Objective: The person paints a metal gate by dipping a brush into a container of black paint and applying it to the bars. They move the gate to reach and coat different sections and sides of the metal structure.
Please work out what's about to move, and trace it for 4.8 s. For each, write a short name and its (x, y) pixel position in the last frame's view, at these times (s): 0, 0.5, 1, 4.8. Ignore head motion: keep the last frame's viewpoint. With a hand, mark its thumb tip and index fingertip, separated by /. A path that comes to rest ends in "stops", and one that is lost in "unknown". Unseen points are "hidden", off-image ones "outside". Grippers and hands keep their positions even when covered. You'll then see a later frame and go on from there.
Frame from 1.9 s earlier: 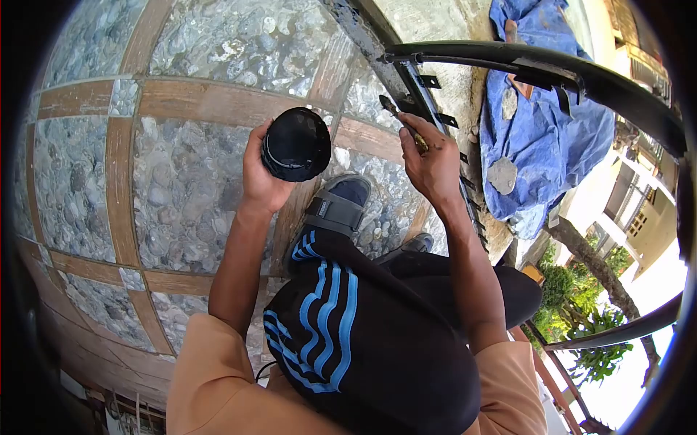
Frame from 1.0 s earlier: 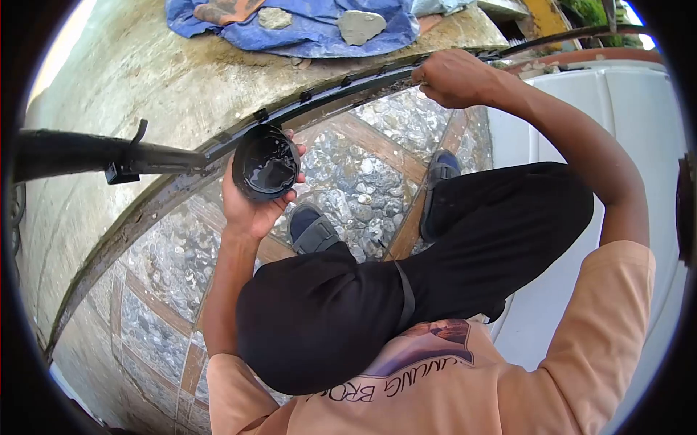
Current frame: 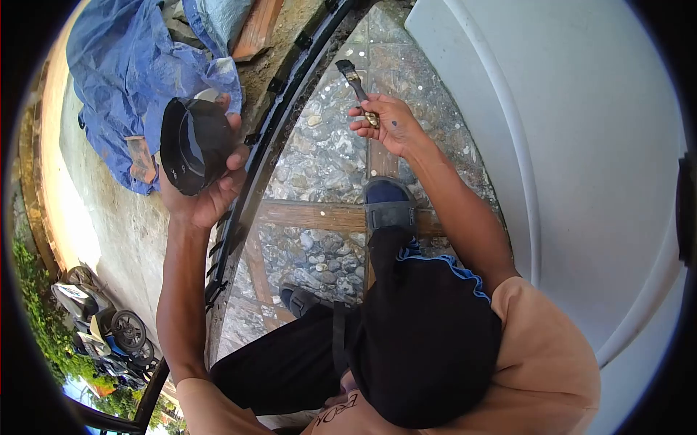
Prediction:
black plastic paint cup: (197, 146) (234, 50) (232, 66) hidden
paintbrush with dark handle: (358, 90) (376, 7) outside hidden
left hand: (171, 126)/(226, 95) (216, 24)/(272, 20) (216, 46)/(264, 39) unknown
right hand: (366, 100)/(361, 97) (365, 15)/(361, 19) outside unknown

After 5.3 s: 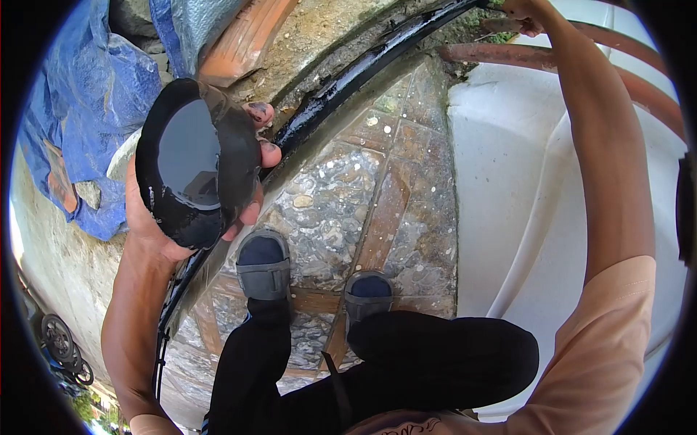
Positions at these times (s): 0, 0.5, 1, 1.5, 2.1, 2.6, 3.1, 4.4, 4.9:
black plastic paint cup: (198, 162) (191, 155) (180, 165) (170, 179) (180, 173) (176, 180) (171, 181) (199, 202) (267, 228)
paintbrush with dark handle: (499, 5) (499, 5) (493, 6) (493, 20) (506, 1) (500, 1) (514, 2) hidden hidden
left hand: (160, 109)/(253, 106) (142, 107)/(249, 97) (137, 114)/(237, 101) (115, 131)/(228, 115) (136, 125)/(235, 110) (134, 133)/(231, 113) (118, 147)/(226, 117) (146, 162)/(259, 144) unknown
right hand: (520, 26)/(520, 24) (520, 24)/(523, 24) (506, 16)/(510, 21) (505, 19)/(509, 24) (514, 1)/(519, 1) (518, 14)/(522, 13) (524, 12)/(529, 8) (516, 23)/(517, 23) unknown

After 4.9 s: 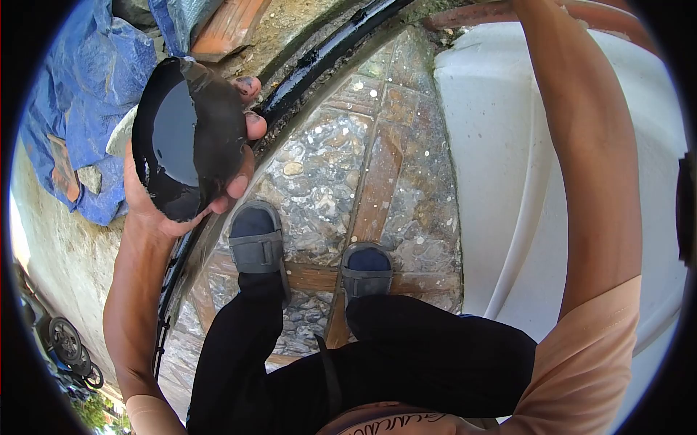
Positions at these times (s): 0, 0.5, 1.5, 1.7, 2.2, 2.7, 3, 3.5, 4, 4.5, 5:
black plastic paint cup: (219, 122) (329, 111) outside outside outside outside outside outside outside outside outside
paintbrush with dark handle: hidden hidden (422, 151) (425, 166) (401, 162) (410, 52) (399, 39) (406, 44) (399, 51) (422, 85) hidden

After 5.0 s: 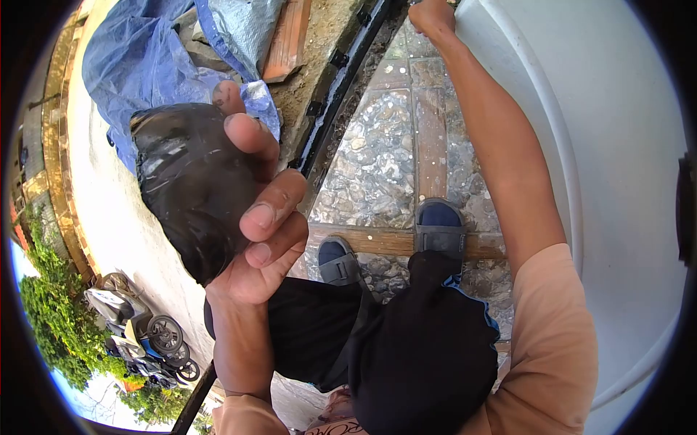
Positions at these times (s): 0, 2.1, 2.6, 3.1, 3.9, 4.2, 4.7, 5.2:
black plastic paint cup: (198, 185) (182, 125) (177, 133) (182, 127) (184, 145) (180, 154) (179, 163) (191, 146)
paintbrush with dark handle: hidden hidden hidden hidden (399, 12) (406, 15) (414, 17) (425, 3)
left hand: (179, 154)/(233, 79) (195, 103)/(218, 56) (192, 106)/(216, 59) (195, 102)/(222, 54) (188, 117)/(216, 65) (186, 122)/(214, 66) (177, 136)/(213, 70) (187, 127)/(228, 63)
right hand: (421, 7)/(426, 9) (412, 0)/(416, 2) (408, 2)/(410, 1) (409, 9)/(408, 8) (407, 18)/(410, 18) (415, 19)/(415, 19) (423, 19)/(423, 17) (426, 7)/(430, 4)

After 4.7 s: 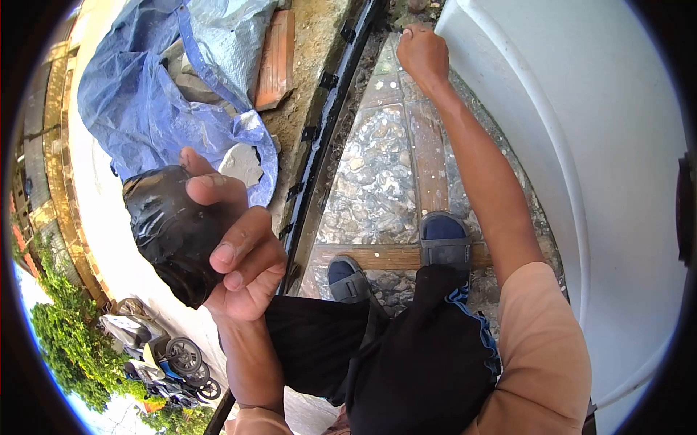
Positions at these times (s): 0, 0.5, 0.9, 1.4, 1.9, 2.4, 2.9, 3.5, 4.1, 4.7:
black plastic paint cup: (176, 232) (184, 218) (181, 222) (176, 262) (176, 259) (180, 238) (184, 222) (183, 223) (182, 219) (190, 212)
paintbrush with dark handle: (397, 29) (408, 12) (396, 23) (424, 11) (409, 29) (386, 7) (413, 3) (414, 12) outside (402, 6)
left hand: (170, 204)/(191, 140) (177, 198)/(203, 131) (174, 201)/(196, 137) (163, 237)/(176, 172) (160, 238)/(183, 162) (153, 221)/(186, 152) (165, 200)/(196, 139) (165, 200)/(194, 141) (155, 204)/(197, 136) (178, 195)/(203, 133)
right hand: (407, 31)/(406, 28) (408, 17)/(412, 12) (399, 36)/(391, 36) (414, 18)/(409, 19) (410, 38)/(405, 37) (389, 7)/(378, 24) (411, 7)/(391, 22) (405, 18)/(395, 19) (404, 4)/(397, 2) (401, 12)/(393, 21)

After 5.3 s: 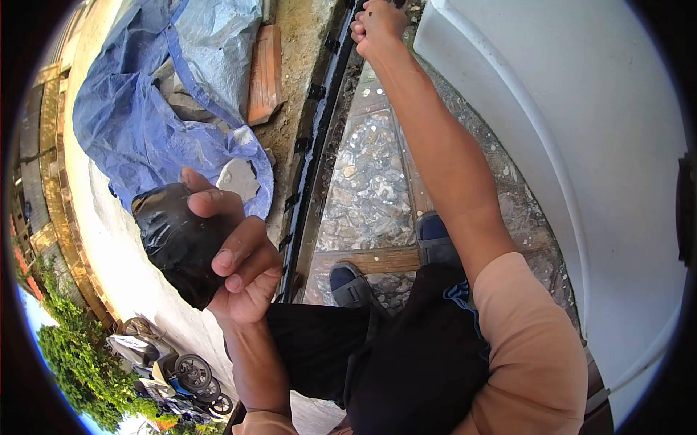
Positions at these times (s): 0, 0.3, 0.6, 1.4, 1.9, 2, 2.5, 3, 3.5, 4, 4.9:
black plastic paint cup: (180, 240) (183, 236) (187, 233) (195, 209) (288, 198) (317, 188) (377, 206) (389, 225) (316, 215) (211, 321) (54, 223)
paintbrush with dark handle: (387, 25) (390, 30) (394, 36) (399, 16) (437, 101) (454, 110) (448, 124) (435, 135) (512, 182) hidden hidden
left hand: (175, 216)/(190, 159) (178, 213)/(195, 156) (180, 215)/(198, 160) (185, 194)/(209, 143) (259, 185)/(297, 139) (285, 179)/(323, 133) (345, 199)/(385, 168) (356, 211)/(403, 190) (276, 208)/(325, 158) unknown
right hand: (370, 7)/(369, 8) outside (387, 42)/(383, 43) (393, 21)/(395, 25) (455, 132)/(446, 110) (474, 148)/(464, 123) (466, 126)/(445, 111) (447, 136)/(430, 124) (526, 205)/(508, 172) unknown

